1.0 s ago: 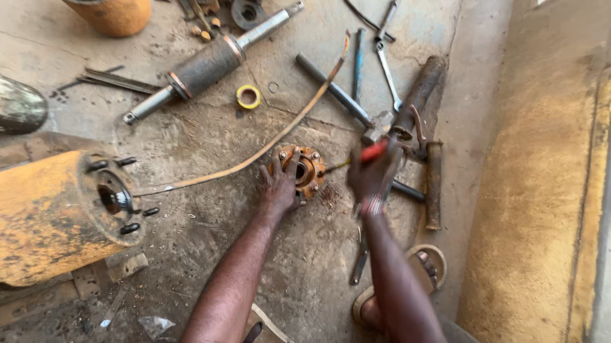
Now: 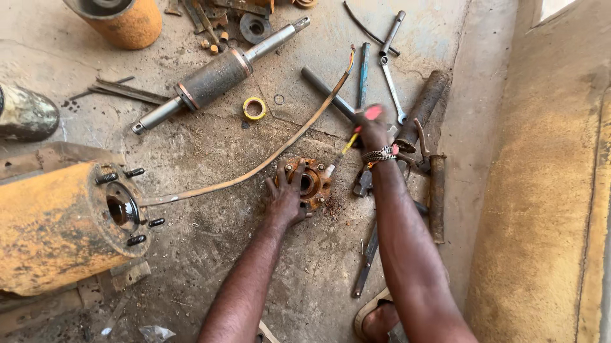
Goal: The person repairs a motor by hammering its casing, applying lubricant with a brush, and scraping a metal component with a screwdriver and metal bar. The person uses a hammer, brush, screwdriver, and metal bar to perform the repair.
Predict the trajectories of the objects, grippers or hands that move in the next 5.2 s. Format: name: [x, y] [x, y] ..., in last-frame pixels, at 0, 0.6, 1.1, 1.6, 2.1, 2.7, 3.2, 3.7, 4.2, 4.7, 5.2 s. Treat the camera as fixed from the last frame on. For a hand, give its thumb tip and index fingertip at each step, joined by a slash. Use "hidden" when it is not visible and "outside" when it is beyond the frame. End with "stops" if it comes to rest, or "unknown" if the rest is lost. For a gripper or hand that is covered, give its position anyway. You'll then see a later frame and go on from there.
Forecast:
red-handled screwdriver: [352, 140] [347, 229] stops
round orange motor end cap with bolts: [305, 183] [307, 185] [327, 238] [320, 237] [283, 182] [292, 177] [309, 187] stops
long orange motor cable: [278, 152] [278, 152] [278, 152] [278, 152] [278, 152] [278, 152] [291, 149] [357, 158] [331, 164] [236, 154] [100, 251]
left hand: [293, 208]/[301, 163] [308, 218]/[298, 162] [302, 215]/[287, 200] [321, 222]/[314, 217] [339, 287]/[338, 272] [250, 265]/[241, 226] [152, 149]/[136, 126] [264, 194]/[267, 169] [295, 194]/[290, 198] [259, 181]/[244, 169] [30, 168]/[28, 155]
right hand: [358, 108]/[370, 102] [339, 175]/[331, 177] [348, 205]/[345, 210] [338, 210]/[321, 212] [349, 198]/[345, 195] [295, 196]/[297, 181] [190, 180]/[198, 180] [385, 148]/[398, 145] [493, 201]/[482, 176] [444, 177]/[509, 157] [327, 192]/[314, 189]

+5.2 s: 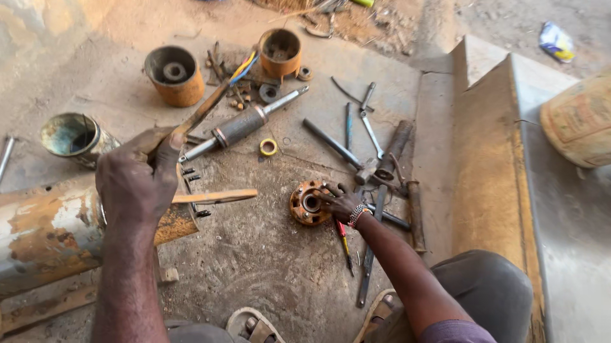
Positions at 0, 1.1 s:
round orange motor end cap with bolts: [311, 203] [322, 195]
long orange motor cable: [196, 198] [190, 174]
left hand: [180, 133]/[172, 131] [42, 110]/[75, 112]

